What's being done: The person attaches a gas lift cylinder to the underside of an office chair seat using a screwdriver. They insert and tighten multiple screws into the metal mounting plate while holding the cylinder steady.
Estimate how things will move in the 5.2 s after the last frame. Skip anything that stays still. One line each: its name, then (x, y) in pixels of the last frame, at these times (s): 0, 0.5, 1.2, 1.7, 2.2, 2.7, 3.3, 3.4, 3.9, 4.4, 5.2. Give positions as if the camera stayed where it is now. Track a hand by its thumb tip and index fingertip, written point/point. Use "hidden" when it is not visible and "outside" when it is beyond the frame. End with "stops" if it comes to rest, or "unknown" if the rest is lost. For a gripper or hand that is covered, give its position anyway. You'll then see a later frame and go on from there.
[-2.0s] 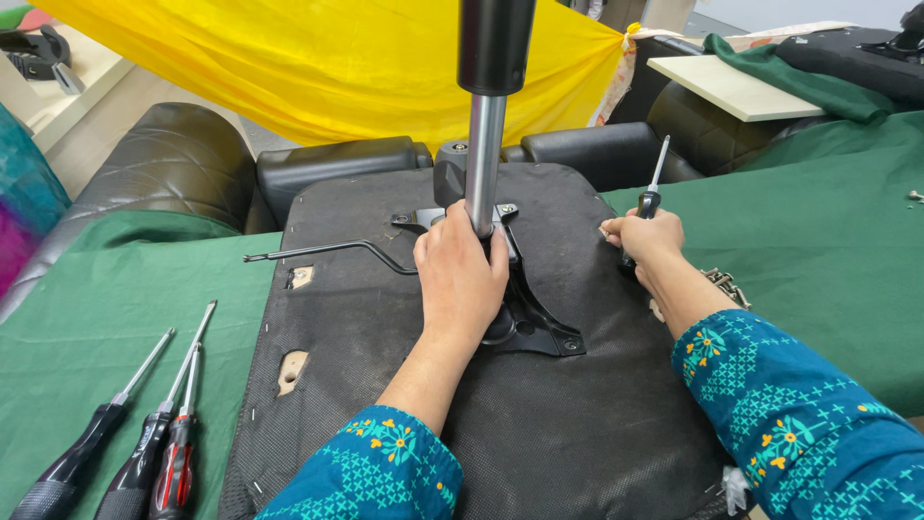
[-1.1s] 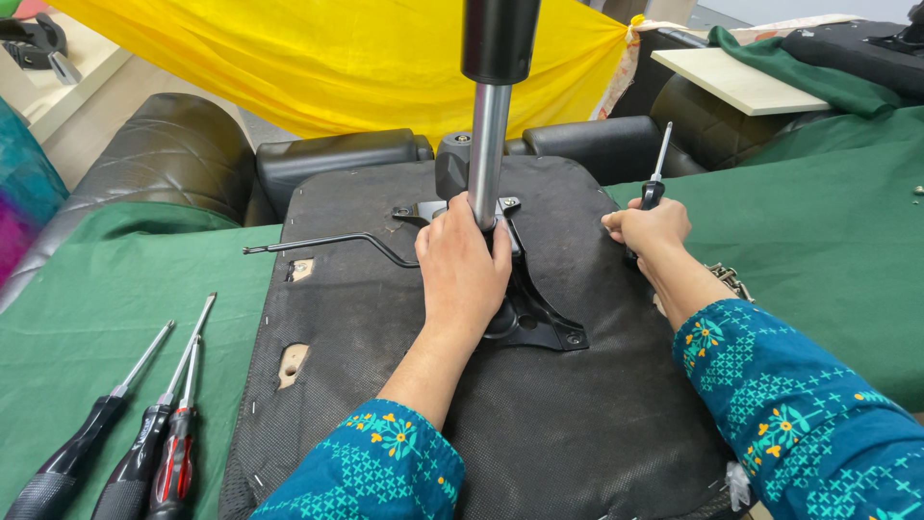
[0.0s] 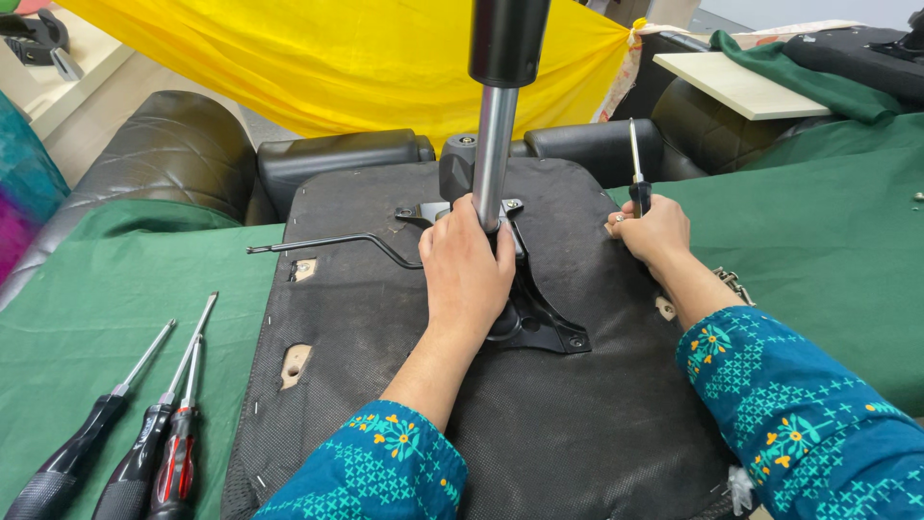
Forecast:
black-handled screwdriver: (640, 192) (636, 197) (642, 197) (642, 198) (645, 196) (640, 193) (642, 189) (646, 191) (641, 194) (643, 194) (678, 195)
small silver screw: (612, 221) (616, 220) (614, 220) (615, 221) (615, 220) (613, 218) (615, 217) (615, 218) (619, 217) (626, 218) (640, 219)
right hand: (611, 227)/(628, 219) (607, 227)/(628, 225) (605, 231)/(628, 225) (606, 231)/(630, 224) (607, 230)/(629, 221) (610, 226)/(628, 217) (614, 222)/(630, 215) (615, 221)/(632, 214) (613, 227)/(630, 219) (609, 228)/(632, 222) (636, 229)/(658, 219)

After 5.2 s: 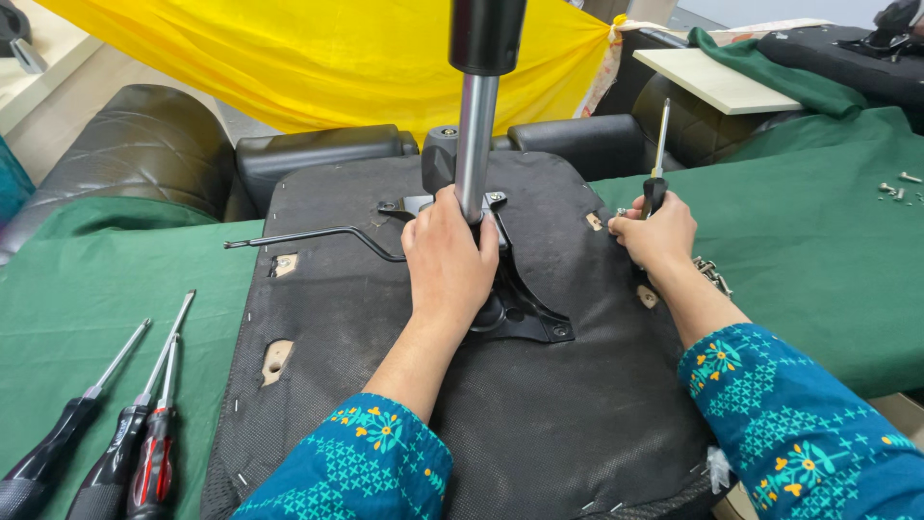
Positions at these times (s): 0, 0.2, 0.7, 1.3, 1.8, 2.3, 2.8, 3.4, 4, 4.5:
black-handled screwdriver: (655, 188) (693, 205) (719, 256) (614, 207) (779, 237) (845, 292) (859, 319) (869, 340) (869, 335) (877, 340)
small silver screw: (619, 212) (650, 229) (684, 292) hidden hidden hidden hidden hidden hidden hidden
small silver screw: hidden hidden (752, 419) (752, 419) (752, 419) (752, 419) (768, 422) stops
left hand: (491, 220)/(463, 197) (490, 221)/(462, 196) (494, 222)/(468, 194) (469, 324)/(458, 279) (651, 349)/(629, 287) (748, 421)/(742, 363) (750, 437)/(753, 403) (739, 417)/(746, 402) (741, 420)/(732, 401) (743, 421)/(729, 400)
right hand: (615, 222)/(637, 212) (651, 241)/(674, 229) (684, 287)/(706, 279) (633, 247)/(614, 203) (821, 210)/(861, 150) (838, 235)/(881, 172) (847, 263)/(887, 200) (923, 218)/(901, 222) outside outside

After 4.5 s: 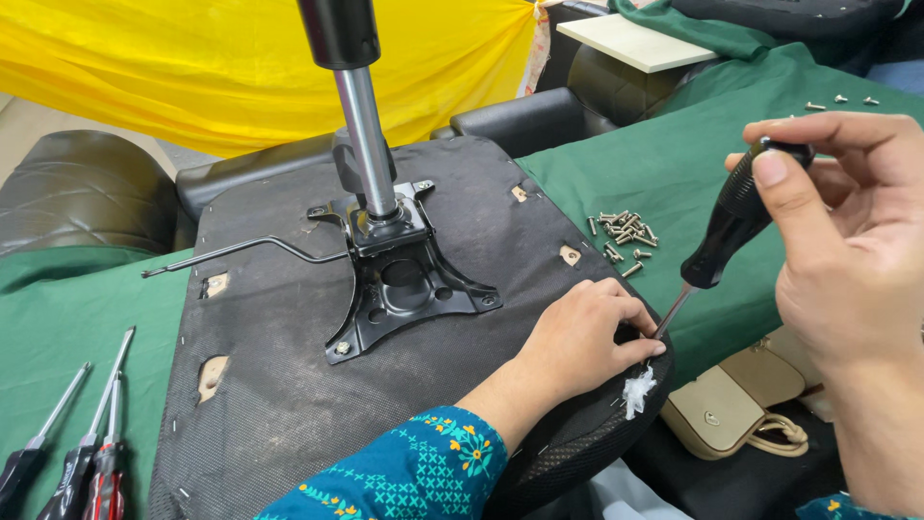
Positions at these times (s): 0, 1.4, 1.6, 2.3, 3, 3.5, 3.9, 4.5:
black-handled screwdriver: (715, 251) (735, 256) (731, 250) (737, 250) (730, 252) (719, 255) (723, 253) (712, 253)
right hand: (765, 160)/(785, 131) (779, 156)/(803, 147) (800, 154)/(801, 135) (817, 160)/(803, 130) (769, 156)/(787, 134) (755, 154)/(757, 138) (784, 158)/(776, 142) (762, 159)/(747, 145)

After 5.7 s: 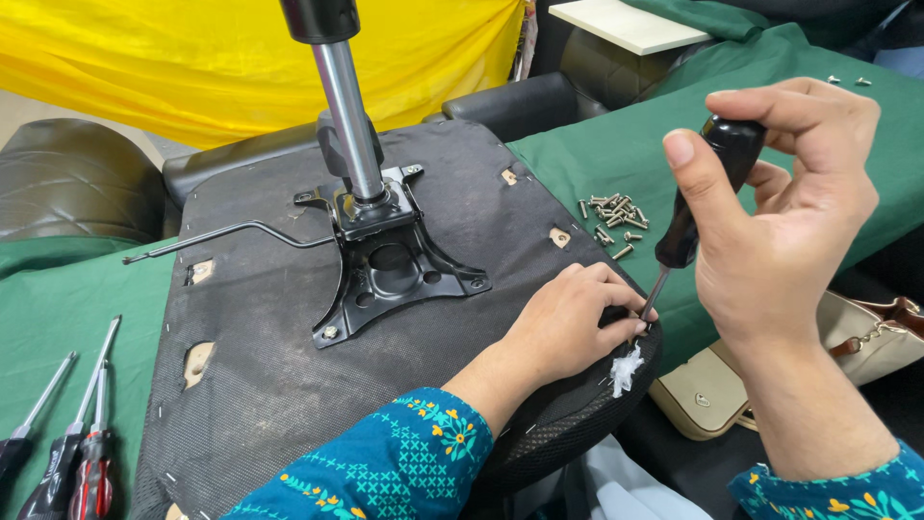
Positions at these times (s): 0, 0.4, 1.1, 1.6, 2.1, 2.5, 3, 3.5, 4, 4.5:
black-handled screwdriver: (686, 228) (688, 230) (686, 243) (684, 239) (683, 237) (690, 235) (694, 240) (691, 235) (697, 232) (711, 233)
right hand: (692, 132)/(720, 116) (732, 130)/(730, 107) (687, 146)/(726, 116) (687, 137)/(722, 119) (700, 124)/(725, 107) (760, 132)/(730, 114) (743, 133)/(738, 114) (757, 125)/(750, 103) (762, 130)/(755, 106) (789, 131)/(773, 107)

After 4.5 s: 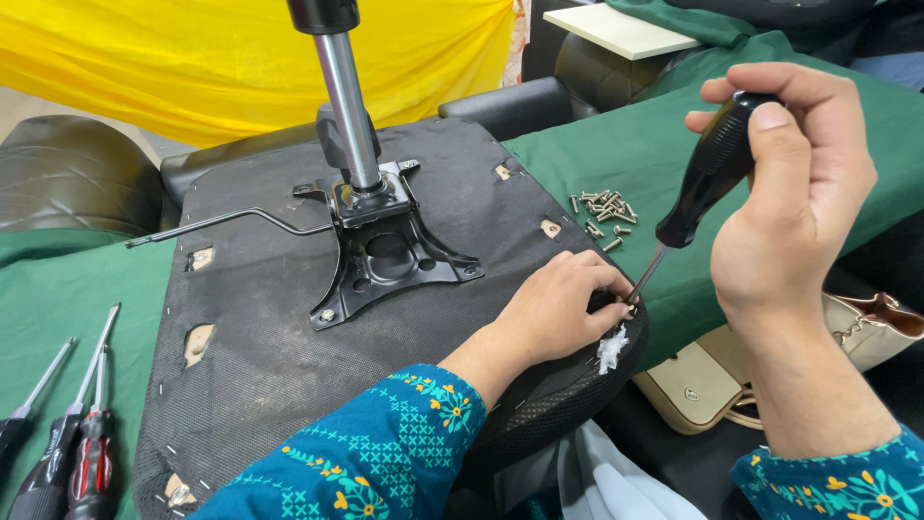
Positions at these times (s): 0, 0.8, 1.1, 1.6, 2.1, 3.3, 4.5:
right hand: (759, 109)/(744, 88) (725, 110)/(752, 86) (721, 112)/(751, 89) (722, 109)/(746, 86) (727, 109)/(752, 84) (734, 111)/(755, 78) (786, 116)/(794, 87)

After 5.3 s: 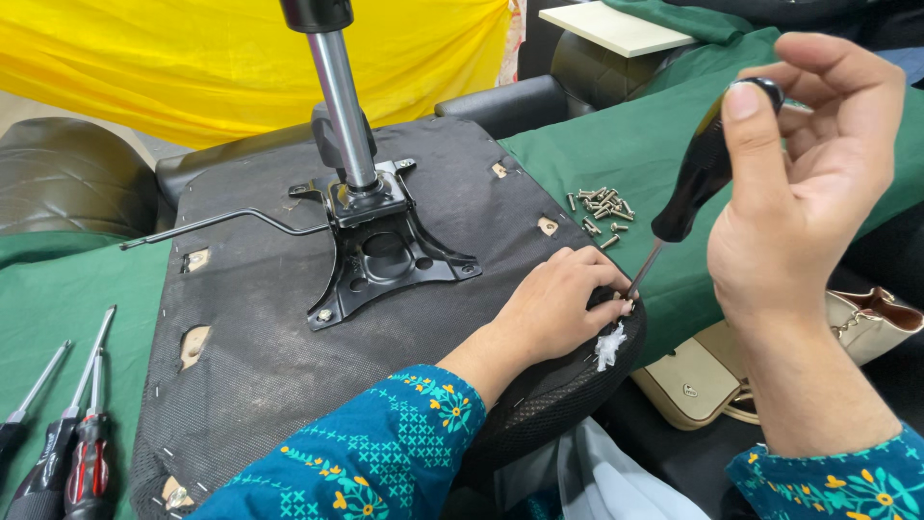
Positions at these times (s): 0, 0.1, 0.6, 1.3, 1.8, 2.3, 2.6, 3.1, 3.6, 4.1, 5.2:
right hand: (740, 94)/(777, 64) (772, 101)/(780, 71) (772, 103)/(766, 85) (726, 108)/(749, 84) (729, 99)/(763, 77) (740, 97)/(767, 79) (794, 101)/(782, 74) (788, 98)/(778, 72) (767, 104)/(772, 64) (750, 106)/(773, 67) (749, 100)/(767, 74)

